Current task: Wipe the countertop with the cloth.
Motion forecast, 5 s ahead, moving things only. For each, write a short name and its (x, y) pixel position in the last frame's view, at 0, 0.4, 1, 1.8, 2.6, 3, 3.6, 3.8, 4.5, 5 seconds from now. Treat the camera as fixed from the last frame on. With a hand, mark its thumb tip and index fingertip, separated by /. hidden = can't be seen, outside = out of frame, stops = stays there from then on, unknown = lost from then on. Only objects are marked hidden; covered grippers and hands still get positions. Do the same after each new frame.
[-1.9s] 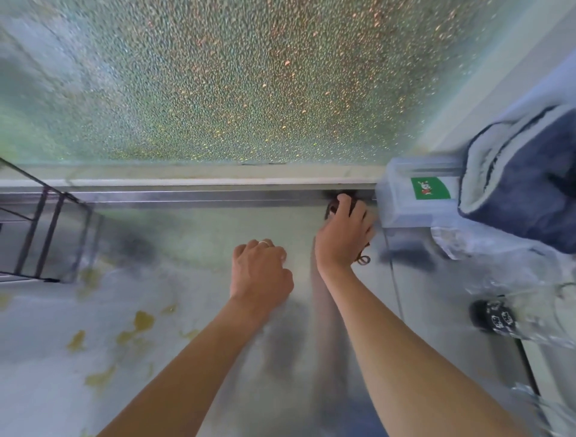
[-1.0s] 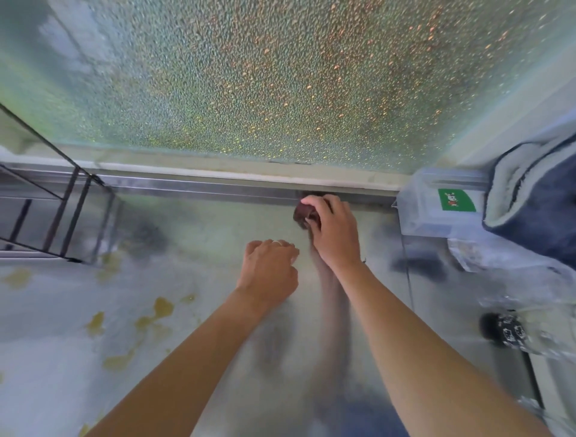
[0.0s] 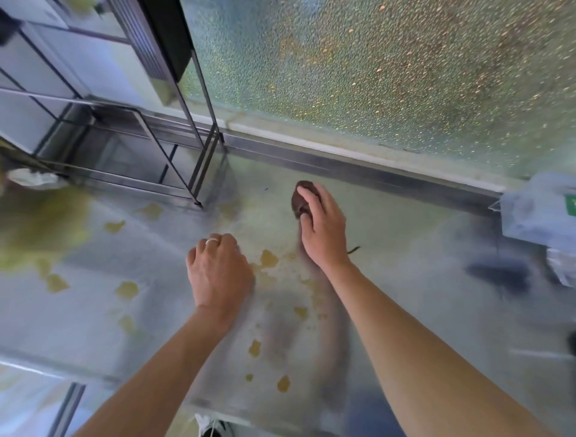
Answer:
dark brown cloth: (305, 203) (264, 292) (347, 229) (317, 247) (283, 255) (263, 219) (245, 259) (245, 259) (234, 277) (318, 301)
left hand: (229, 259)/(232, 260) (234, 266)/(236, 261) (262, 258)/(263, 247) (220, 267)/(225, 264) (171, 268)/(184, 259) (176, 268)/(188, 262) (175, 275)/(187, 273) (177, 273)/(187, 273) (180, 268)/(186, 273) (185, 282)/(183, 253)
right hand: (310, 216)/(303, 193) (256, 295)/(243, 278) (357, 187)/(364, 197) (291, 227)/(299, 203) (261, 235)/(272, 206) (241, 204)/(234, 183) (225, 252)/(218, 229) (229, 265)/(215, 243) (201, 285)/(204, 254) (299, 295)/(309, 268)

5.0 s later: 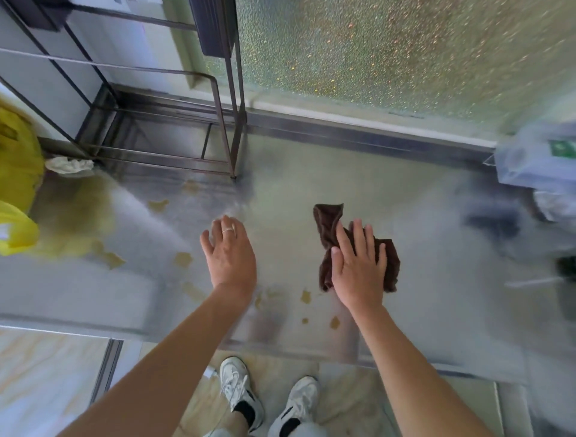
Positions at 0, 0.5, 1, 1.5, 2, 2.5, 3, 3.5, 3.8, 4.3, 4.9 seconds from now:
dark brown cloth: (353, 252) (329, 260) (274, 284) (380, 303) (301, 309) (269, 252) (310, 237) (310, 179) (302, 157) (303, 149) (364, 171)
left hand: (232, 248)/(226, 223) (231, 249)/(228, 221) (234, 275)/(236, 254) (250, 301)/(264, 278) (239, 272)/(250, 265) (225, 256)/(232, 253) (233, 237)/(248, 219) (266, 194)/(274, 182) (268, 169)/(274, 158) (269, 170)/(271, 158) (308, 175)/(314, 160)
right hand: (337, 248)/(340, 226) (305, 250)/(309, 220) (246, 282)/(252, 255) (371, 291)/(374, 266) (284, 295)/(300, 267) (245, 245)/(248, 218) (294, 229)/(298, 206) (289, 174)/(290, 153) (272, 161)/(272, 136) (271, 152)/(272, 133) (349, 154)/(351, 146)

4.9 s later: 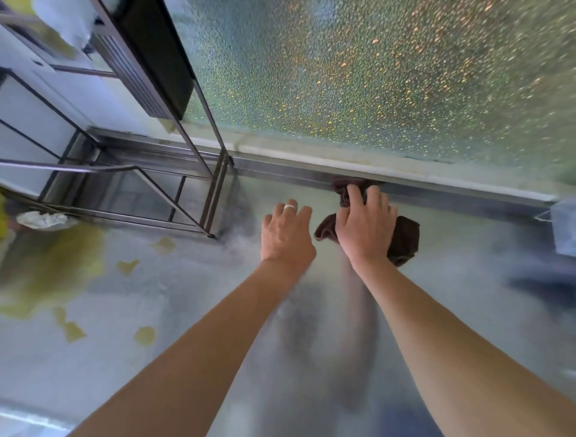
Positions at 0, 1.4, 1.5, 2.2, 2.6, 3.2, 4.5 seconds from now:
dark brown cloth: (371, 229) (452, 241) (432, 229) (326, 201) (305, 194) (336, 206) (268, 262)
left hand: (298, 235)/(307, 215) (327, 228)/(333, 217) (315, 225)/(319, 213) (264, 228)/(262, 210) (255, 226)/(246, 205) (276, 236)/(276, 221) (214, 292)/(221, 282)
right hand: (352, 208)/(356, 196) (419, 215)/(423, 190) (394, 204)/(398, 183) (277, 185)/(275, 171) (257, 171)/(252, 165) (352, 199)/(358, 180) (226, 279)/(230, 248)

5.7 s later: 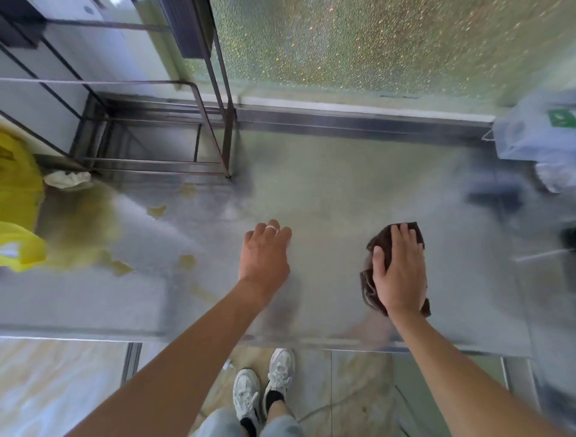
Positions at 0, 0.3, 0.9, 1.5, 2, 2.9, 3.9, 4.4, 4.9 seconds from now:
dark brown cloth: (394, 268) (325, 266) (225, 280) (124, 258) (128, 241) (145, 244) (99, 261) (139, 278) (223, 290)
left hand: (278, 249)/(284, 242) (265, 252)/(272, 244) (178, 259)/(183, 256) (76, 240)/(72, 241) (79, 250)/(76, 242) (65, 259)/(70, 248) (51, 275)/(51, 261) (78, 276)/(89, 271) (81, 284)/(88, 263)
right hand: (382, 247)/(400, 231) (308, 248)/(324, 227) (204, 264)/(228, 240) (98, 238)/(130, 217) (105, 224)/(122, 201) (116, 226)/(122, 206) (63, 256)/(72, 226) (114, 266)/(131, 241) (215, 269)/(240, 255)

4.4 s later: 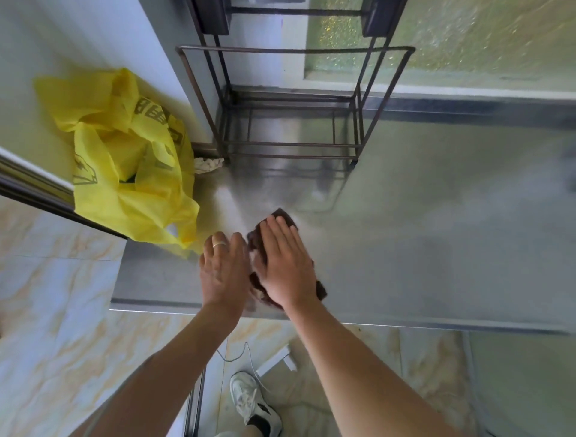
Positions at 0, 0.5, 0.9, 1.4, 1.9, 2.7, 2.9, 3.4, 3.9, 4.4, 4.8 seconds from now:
dark brown cloth: (281, 258) (362, 271) (267, 275) (419, 269) (561, 254) (493, 243) (533, 278) (510, 216) (438, 215) (423, 208) (467, 163)
left hand: (231, 255)/(234, 251) (230, 263)/(232, 243) (227, 260)/(231, 243) (336, 271)/(338, 261) (463, 269)/(455, 250) (467, 249)/(469, 241) (482, 239)/(476, 235) (442, 233)/(434, 211) (407, 210)/(401, 197) (398, 220)/(383, 191) (429, 198)/(426, 181)
right hand: (260, 245)/(270, 223) (355, 249)/(377, 235) (236, 268)/(245, 237) (407, 249)/(413, 227) (550, 238)/(555, 217) (471, 231)/(464, 210) (512, 244)/(498, 241) (487, 209)/(511, 180) (416, 198)/(407, 177) (401, 197)/(391, 181) (461, 148)/(452, 134)

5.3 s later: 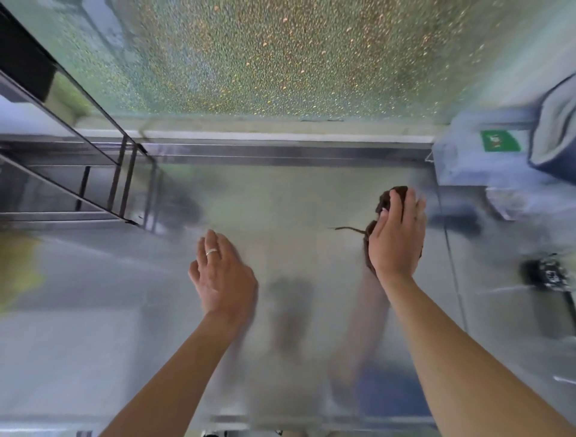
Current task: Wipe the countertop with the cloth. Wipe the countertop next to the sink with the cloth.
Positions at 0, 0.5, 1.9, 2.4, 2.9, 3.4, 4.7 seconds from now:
dark brown cloth: (391, 231) (255, 249) (329, 311) (209, 388) outside outside outside
left hand: (236, 270)/(220, 239) (168, 296)/(167, 271) (219, 325)/(232, 297) (174, 349)/(183, 326) outside outside unknown
right hand: (389, 212)/(396, 197) (229, 235)/(240, 210) (328, 302)/(344, 273) (187, 352)/(186, 323) outside outside unknown

